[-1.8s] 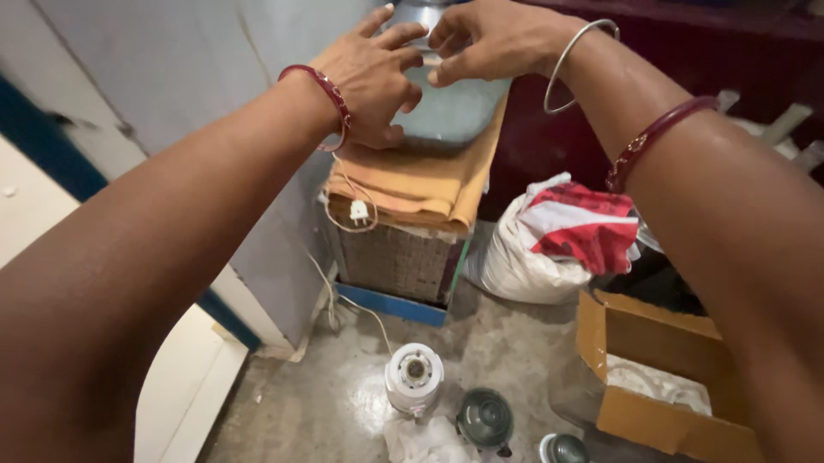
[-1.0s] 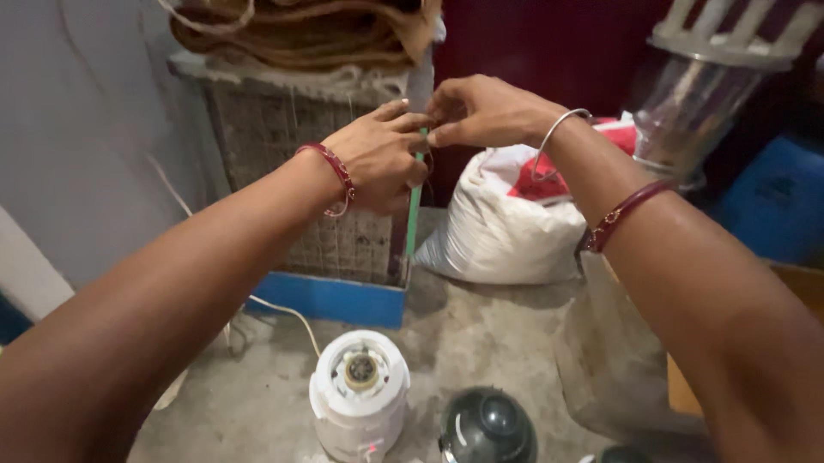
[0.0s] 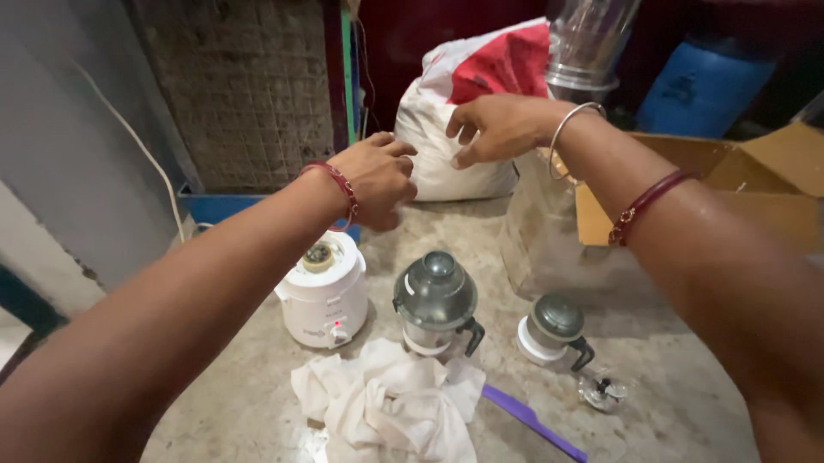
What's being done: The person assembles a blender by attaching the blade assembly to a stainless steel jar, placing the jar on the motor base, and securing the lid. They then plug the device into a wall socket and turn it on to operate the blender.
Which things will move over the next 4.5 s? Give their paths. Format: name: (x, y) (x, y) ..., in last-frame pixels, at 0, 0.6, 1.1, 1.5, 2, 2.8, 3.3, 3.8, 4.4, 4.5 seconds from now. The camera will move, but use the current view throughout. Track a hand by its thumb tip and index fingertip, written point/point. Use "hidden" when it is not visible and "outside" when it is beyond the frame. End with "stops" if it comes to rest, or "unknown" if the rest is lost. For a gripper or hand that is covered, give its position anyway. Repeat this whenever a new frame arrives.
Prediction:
steel blender jar with dark green domed lid: (435, 302) (435, 302) (428, 298) (428, 299) (429, 290) (410, 220) (369, 192) (322, 184) (292, 182) (290, 181)
left hand: (387, 219)/(394, 204) (391, 293)/(397, 266) (393, 282)/(389, 270) (386, 280)/(389, 288) (385, 275)/(389, 283) (353, 196)/(360, 214) (303, 169)/(316, 186) (258, 173)/(277, 188) (222, 171)/(260, 191) (216, 169)/(258, 192)
right hand: (459, 164)/(456, 135) (480, 278)/(476, 257) (474, 323)/(473, 286) (464, 339)/(456, 321) (466, 314)/(461, 311) (473, 191)/(465, 210) (427, 149)/(423, 164) (369, 131)/(378, 161) (333, 128)/(333, 144) (331, 127)/(333, 147)

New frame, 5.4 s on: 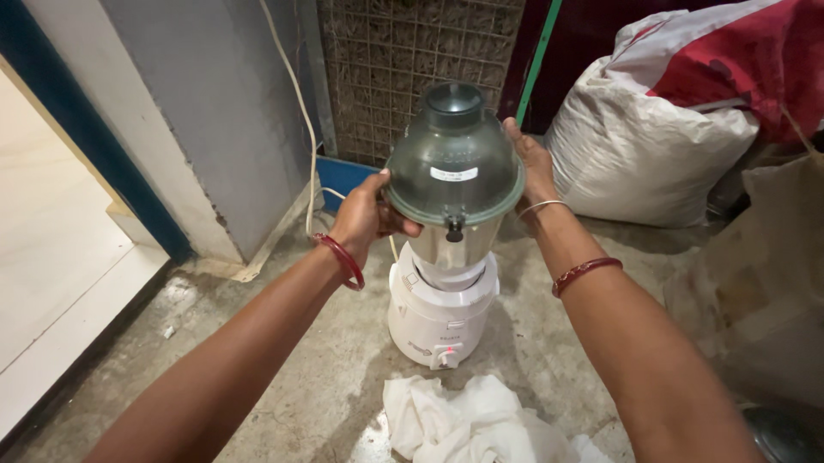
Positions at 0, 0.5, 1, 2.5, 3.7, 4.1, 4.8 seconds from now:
steel blender jar with dark green domed lid: (455, 186) (462, 184) (475, 187) (483, 178) (481, 155) (491, 136) (472, 166)
left hand: (381, 171)/(412, 197) (386, 173)/(413, 202) (398, 164)/(420, 214) (415, 142)/(424, 194) (405, 115)/(423, 141) (410, 89)/(427, 127) (403, 105)/(412, 143)
right hand: (512, 120)/(501, 144) (507, 120)/(487, 130) (494, 136)/(474, 147) (514, 130)/(492, 141) (571, 104)/(545, 116) (591, 105)/(561, 113) (538, 109)/(518, 127)

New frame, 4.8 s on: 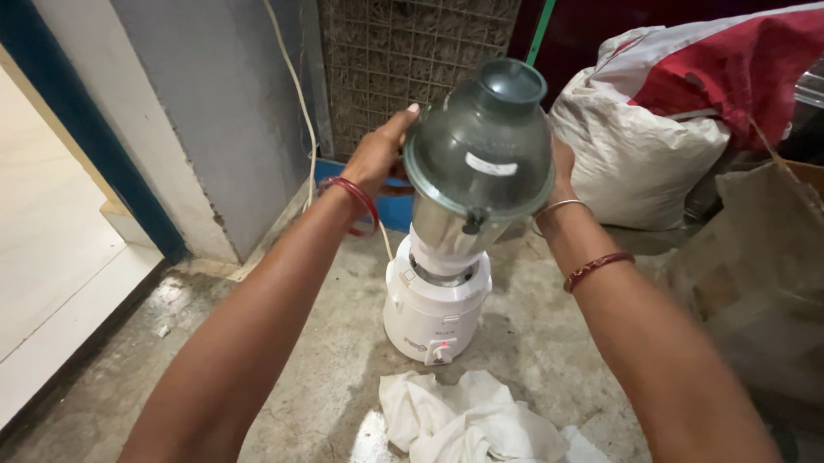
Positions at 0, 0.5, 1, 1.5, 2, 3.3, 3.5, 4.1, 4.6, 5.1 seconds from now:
steel blender jar with dark green domed lid: (475, 168) (470, 199) (463, 195) (461, 193) (462, 189) (456, 195) stops
left hand: (414, 109)/(419, 145) (424, 133)/(439, 155) (409, 140)/(421, 160) (394, 153)/(402, 168) (391, 160)/(407, 177) (390, 165)/(409, 190) (397, 165)/(412, 197) (402, 165)/(419, 187) (398, 175)/(409, 201) (397, 174)/(411, 194)
right hand: (539, 116)/(519, 133) (512, 91)/(485, 119) (508, 132)/(479, 151) (516, 116)/(480, 139) (507, 111)/(484, 130) (504, 130)/(476, 146) (507, 151)/(486, 160) (509, 161)/(492, 164) (496, 157)/(481, 161) (510, 168)/(494, 164)

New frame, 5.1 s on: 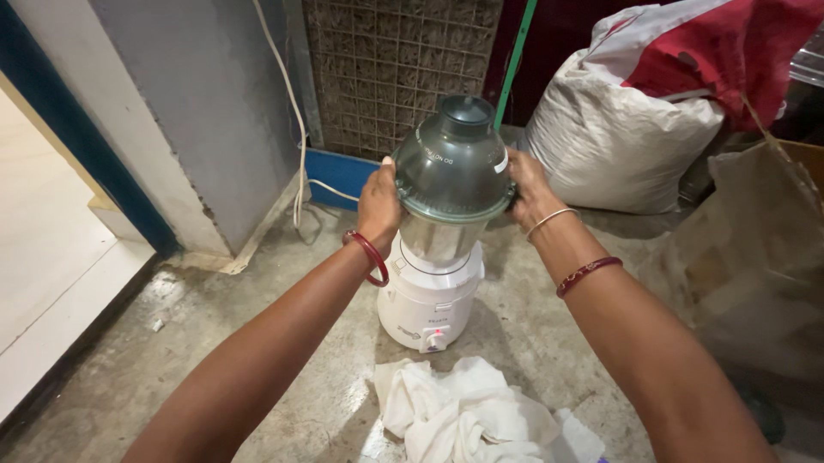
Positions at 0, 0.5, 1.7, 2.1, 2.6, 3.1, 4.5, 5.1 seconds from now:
steel blender jar with dark green domed lid: (452, 181) (452, 184) (420, 187) (426, 185) stops
white blender motor base: (429, 296) (430, 296) (413, 302) (413, 302) (413, 302) (419, 305) (413, 302) (413, 302)
left hand: (384, 159)/(400, 180) (383, 235)/(381, 255) (375, 213)/(381, 200) (412, 266)/(392, 177) (405, 294)/(398, 235) (425, 300)/(389, 230) (415, 266)/(371, 179) (412, 281)/(386, 183)
right hand: (499, 151)/(483, 147) (489, 210)/(477, 221) (500, 173)/(475, 181) (483, 137)/(446, 139) (468, 152)/(438, 159) (456, 152)/(431, 161) (485, 157)/(456, 159) (473, 165)/(451, 163)

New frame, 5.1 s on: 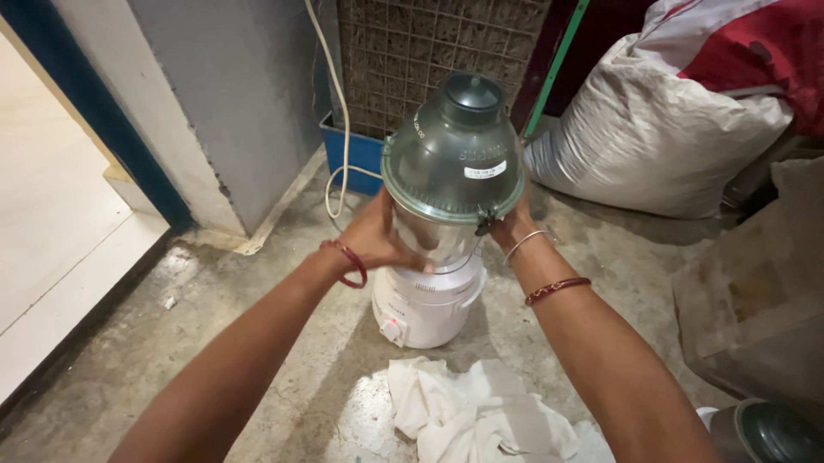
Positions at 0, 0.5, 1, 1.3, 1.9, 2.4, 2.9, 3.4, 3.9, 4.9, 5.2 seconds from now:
left hand: (428, 276)/(407, 169) (432, 293)/(406, 204) (434, 294)/(404, 201) (442, 261)/(402, 177) (443, 257)/(401, 174) (442, 268)/(405, 178) (411, 265)/(400, 172) (426, 239)/(412, 140) (429, 272)/(402, 172) (438, 290)/(403, 203) (437, 290)/(401, 200)
right hand: (502, 154)/(478, 151) (481, 143)/(462, 143) (483, 134)/(463, 136) (478, 139)/(459, 142) (478, 129)/(458, 134) (481, 137)/(461, 145) (542, 129)/(527, 144) (525, 161)/(494, 176) unknown

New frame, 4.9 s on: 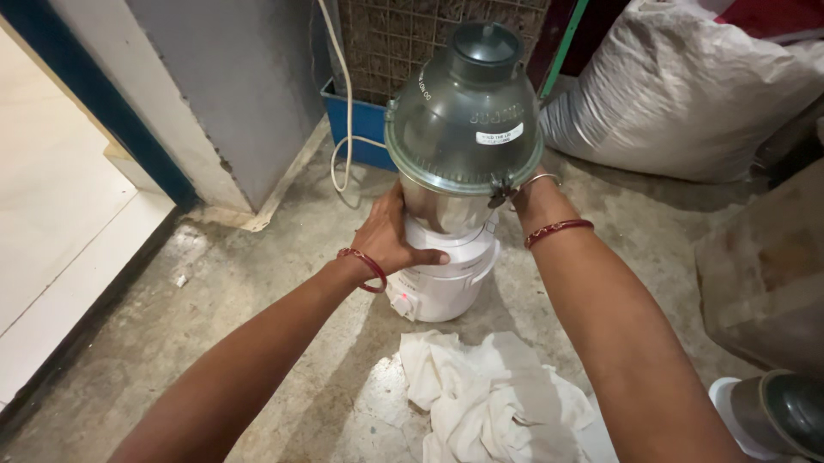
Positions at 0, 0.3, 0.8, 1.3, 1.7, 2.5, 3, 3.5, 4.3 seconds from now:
left hand: (446, 263)/(407, 171) (446, 263)/(405, 168) (446, 265)/(401, 171) (450, 267)/(399, 178) (451, 266)/(396, 180) (449, 264)/(394, 178) (451, 269)/(399, 185) (453, 268)/(394, 184) (450, 264)/(396, 179)

